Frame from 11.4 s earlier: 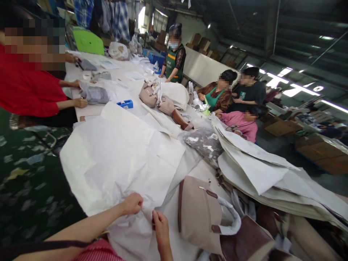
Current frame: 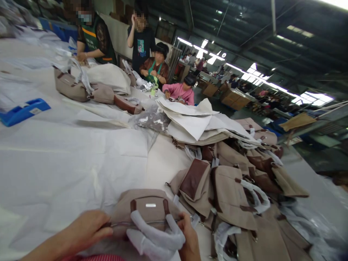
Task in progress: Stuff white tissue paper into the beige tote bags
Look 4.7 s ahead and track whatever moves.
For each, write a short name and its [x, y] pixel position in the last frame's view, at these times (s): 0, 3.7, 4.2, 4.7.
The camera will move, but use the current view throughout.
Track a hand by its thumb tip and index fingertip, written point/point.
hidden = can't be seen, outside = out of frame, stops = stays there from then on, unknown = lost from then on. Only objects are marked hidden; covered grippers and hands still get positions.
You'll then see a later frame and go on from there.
beige tote bag with brown base: [145, 216] [143, 87] hidden hidden
right hand: [173, 228]/[174, 217] [153, 89]/[155, 90] [179, 168]/[180, 170] [151, 200]/[145, 200]

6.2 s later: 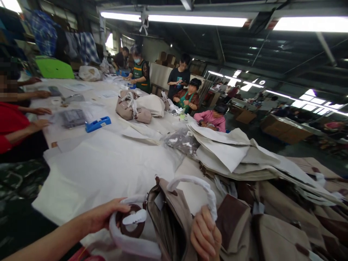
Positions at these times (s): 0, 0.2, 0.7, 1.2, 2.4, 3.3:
beige tote bag with brown base: [170, 223] [168, 227] [159, 230] [165, 225] hidden [188, 223]
coiled brown leather strap: [132, 221] [128, 225] [141, 225] hidden hidden hidden
left hand: [131, 212]/[138, 208] [129, 225]/[137, 216] [139, 208]/[146, 206] unknown
right hand: [214, 222]/[214, 231] [210, 221]/[210, 230] [187, 216]/[185, 223] [196, 215]/[197, 220] unknown

